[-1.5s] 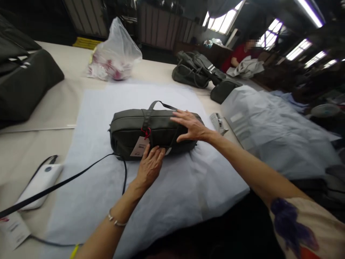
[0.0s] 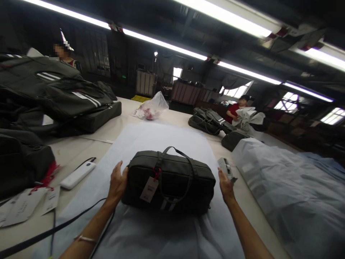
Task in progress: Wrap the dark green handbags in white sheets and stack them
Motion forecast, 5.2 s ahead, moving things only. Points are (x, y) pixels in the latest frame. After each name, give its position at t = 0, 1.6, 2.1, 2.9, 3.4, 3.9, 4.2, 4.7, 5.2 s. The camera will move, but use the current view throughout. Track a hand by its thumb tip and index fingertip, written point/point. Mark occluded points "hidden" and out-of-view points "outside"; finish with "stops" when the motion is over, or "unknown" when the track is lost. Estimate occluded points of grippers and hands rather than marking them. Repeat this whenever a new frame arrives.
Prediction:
white wrapping sheet: (162, 201) (162, 201) (159, 165) (176, 149) (180, 148) (165, 176) (165, 179) (162, 178) (157, 180)
right hand: (218, 170)/(215, 167) (181, 138)/(180, 134) (182, 137)/(182, 137) (188, 142)/(192, 148) (202, 171)/(197, 172) (209, 206)/(201, 205) (203, 205)/(196, 205) (200, 203)/(195, 202) (219, 222)/(214, 220)

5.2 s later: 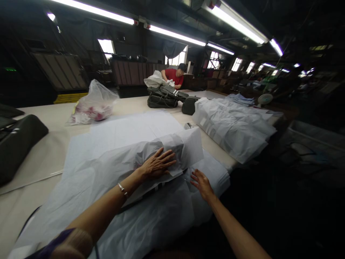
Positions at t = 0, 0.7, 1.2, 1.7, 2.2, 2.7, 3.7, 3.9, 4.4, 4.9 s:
white wrapping sheet: (143, 173) (138, 179) (138, 185) (146, 177) (134, 181) (145, 171) (152, 183) (147, 185) (136, 179) (138, 174)
right hand: (197, 170)/(194, 171) (223, 227)/(212, 229) (212, 235)/(207, 234) (205, 190)/(205, 197) (174, 144)/(177, 146) (168, 139)/(169, 143) stops

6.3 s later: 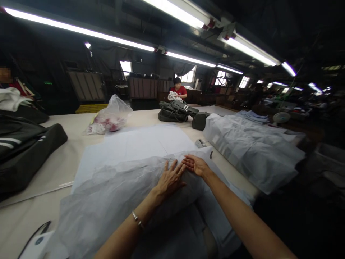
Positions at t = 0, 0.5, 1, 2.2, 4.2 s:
white wrapping sheet: (146, 194) (143, 191) (161, 181) (183, 170) hidden
left hand: (186, 184)/(186, 166) (185, 180)/(184, 164) (181, 179)/(182, 163) (180, 179)/(183, 162) unknown
right hand: (187, 155)/(185, 156) (219, 166)/(232, 159) (227, 144)/(222, 146) (219, 157)/(213, 153) (212, 145)/(211, 146)

